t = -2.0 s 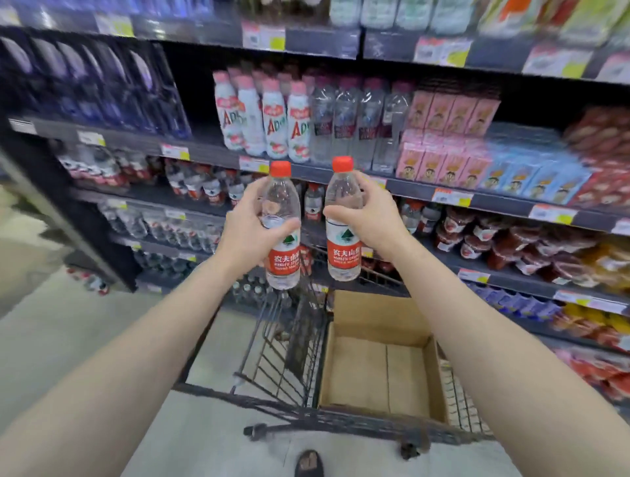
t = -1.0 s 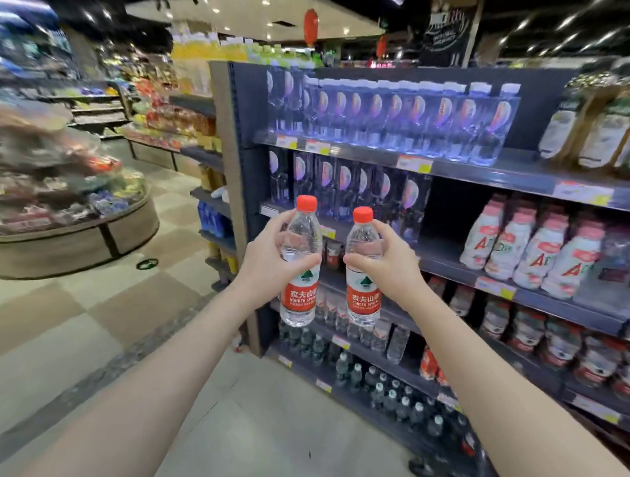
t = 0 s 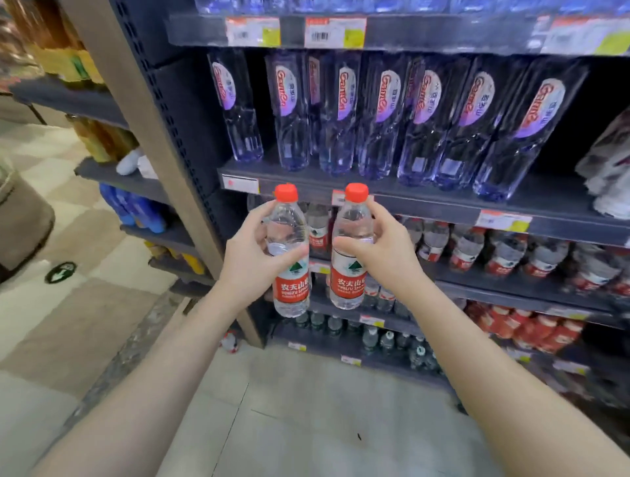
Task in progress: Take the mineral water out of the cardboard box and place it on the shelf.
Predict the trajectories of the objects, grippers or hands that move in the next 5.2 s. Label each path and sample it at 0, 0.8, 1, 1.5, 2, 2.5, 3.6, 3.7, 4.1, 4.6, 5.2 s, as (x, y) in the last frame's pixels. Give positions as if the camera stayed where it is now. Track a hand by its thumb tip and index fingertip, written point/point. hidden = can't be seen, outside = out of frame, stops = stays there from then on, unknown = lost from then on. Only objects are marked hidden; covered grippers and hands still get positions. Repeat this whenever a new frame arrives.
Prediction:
red-capped water bottle: (350, 248) (335, 294) (337, 292) (341, 250) (342, 236) (342, 234) (340, 229) stops
red-capped water bottle: (288, 252) (301, 296) (302, 302) (307, 295) (308, 295) (314, 299) (333, 297) (336, 292) (348, 282) (363, 262) (365, 242)
left hand: (304, 248)/(280, 204) (312, 286)/(302, 255) (312, 291)/(300, 259) (317, 283)/(308, 254) (319, 283)/(309, 257) (323, 286)/(316, 264) (345, 283)/(337, 257) (349, 279)/(342, 250) (365, 273)/(359, 247) (347, 267)/(345, 240) (342, 261)/(339, 239)
right hand: (334, 240)/(351, 197) (331, 283)/(336, 260) (332, 278)/(337, 260) (333, 236)/(343, 218) (333, 224)/(350, 205) (336, 235)/(354, 208) (348, 264)/(351, 246) (354, 269)/(350, 251) (348, 273)/(355, 254) (360, 253)/(369, 237) (362, 232)/(371, 222)

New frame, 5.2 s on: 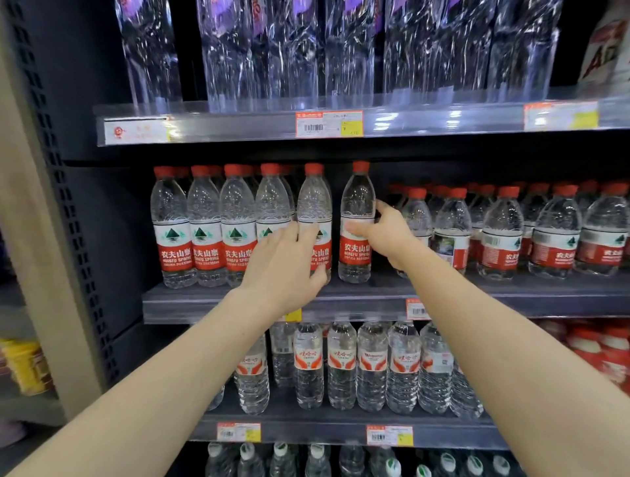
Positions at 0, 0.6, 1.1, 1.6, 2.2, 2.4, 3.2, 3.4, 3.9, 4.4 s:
red-capped water bottle: (357, 223) (351, 217) stops
left hand: (324, 261)/(313, 226) (324, 268)/(317, 225) (321, 274)/(322, 226) (310, 273)/(308, 229) (318, 272)/(316, 229) (326, 274)/(323, 230) (390, 200)/(375, 175) (564, 29)/(495, 47) unknown
right hand: (346, 224)/(356, 208) (339, 221)/(351, 204) (340, 217)/(354, 202) (339, 218)/(353, 201) (354, 234)/(363, 220) (361, 236)/(355, 228) (469, 213)/(462, 219) outside/(607, 120) unknown

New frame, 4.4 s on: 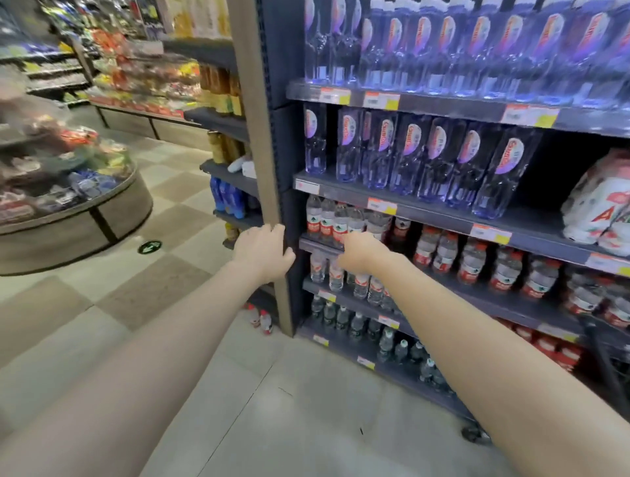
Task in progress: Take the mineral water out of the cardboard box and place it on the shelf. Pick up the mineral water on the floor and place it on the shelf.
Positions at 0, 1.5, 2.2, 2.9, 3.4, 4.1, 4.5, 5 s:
red-capped water bottle: (266, 323) (266, 323) (266, 323) (266, 322) (260, 315) (250, 245) (256, 209) (320, 199)
red-capped water bottle: (253, 316) (253, 316) (253, 316) (252, 315) (247, 311) (230, 240) (234, 195) (283, 184)
left hand: (292, 249)/(280, 241) (225, 276)/(227, 267) (242, 323)/(243, 311) (256, 321)/(253, 315) (247, 320)/(248, 311) (230, 250)/(233, 240) (233, 205)/(238, 195) (286, 195)/(295, 176)
right hand: (340, 257)/(348, 256) (246, 282)/(252, 282) (259, 329)/(273, 319) (256, 325)/(267, 320) (252, 318)/(261, 312) (240, 246)/(252, 240) (247, 210)/(259, 198) (305, 194)/(325, 180)

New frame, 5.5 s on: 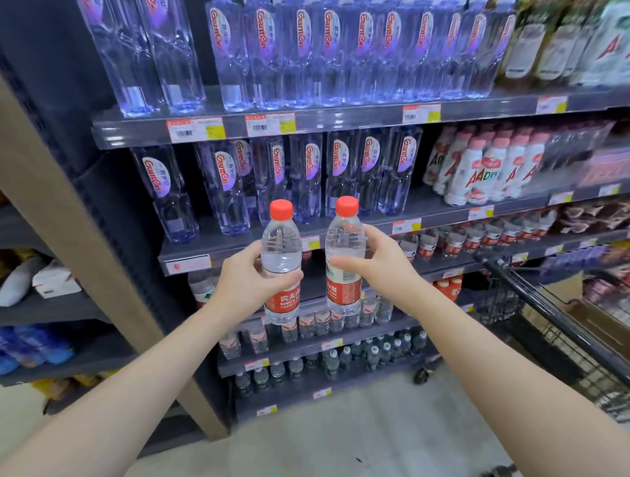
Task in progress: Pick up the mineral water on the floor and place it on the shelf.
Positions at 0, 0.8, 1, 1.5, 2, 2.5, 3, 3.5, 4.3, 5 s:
red-capped water bottle: (345, 257) (341, 282) (339, 290) (335, 310) (324, 283) (314, 265) (310, 258) (308, 257) hidden hidden
red-capped water bottle: (282, 263) (298, 284) (298, 295) (300, 311) (300, 310) (300, 309) (293, 310) (299, 305) (315, 276) (312, 268)
left hand: (299, 275)/(291, 246) (311, 291)/(295, 271) (309, 299)/(299, 282) (315, 315)/(296, 289) (312, 312)/(300, 290) (309, 313)/(300, 290) (302, 312)/(294, 291) (309, 307)/(299, 285) (313, 285)/(299, 269) (297, 289)/(284, 280)
right hand: (333, 256)/(339, 228) (335, 283)/(332, 267) (332, 290)/(332, 276) (329, 302)/(329, 298) (317, 279)/(320, 266) (309, 270)/(315, 254) (307, 266)/(310, 253) (312, 267)/(321, 254) (310, 291)/(318, 265) (304, 282)/(318, 258)

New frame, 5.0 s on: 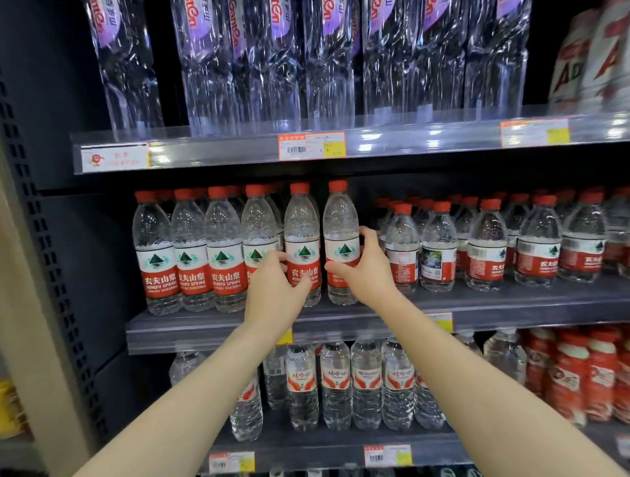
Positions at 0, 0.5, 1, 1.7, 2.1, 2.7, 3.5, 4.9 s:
left hand: (309, 272)/(289, 254) (318, 286)/(285, 259) (316, 285)/(287, 256) (316, 286)/(287, 261) (315, 286)/(287, 260) (346, 285)/(320, 271) (349, 280)/(330, 282) (395, 295)/(381, 254)
right hand: (325, 267)/(354, 230) (331, 272)/(356, 228) (332, 276)/(358, 226) (332, 277)/(361, 228) (331, 276)/(361, 229) (403, 272)/(415, 268) (397, 275)/(420, 269) (400, 278)/(406, 265)

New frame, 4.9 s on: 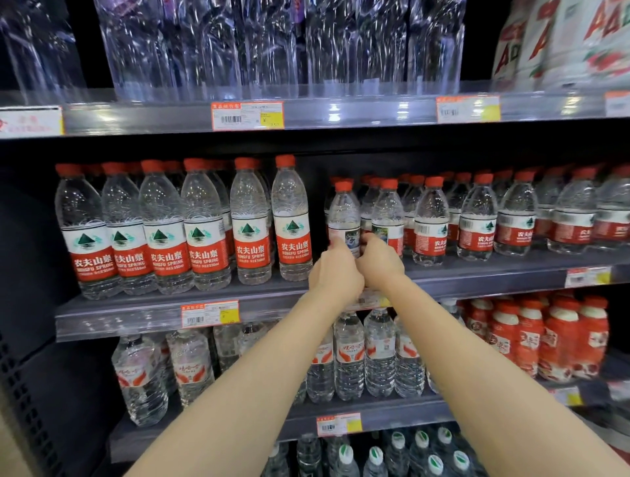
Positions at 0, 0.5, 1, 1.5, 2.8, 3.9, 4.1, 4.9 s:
left hand: (342, 271)/(331, 232) (347, 263)/(335, 228) (345, 258)/(333, 239) (360, 253)/(331, 247) (352, 252)/(332, 246) (359, 252)/(335, 240) stops
right hand: (348, 255)/(356, 243) (358, 249)/(361, 247) (365, 257)/(358, 253) (369, 255)/(366, 236) (359, 250)/(363, 240) (377, 246)/(398, 236) (382, 248)/(396, 238) (374, 253)/(409, 241)

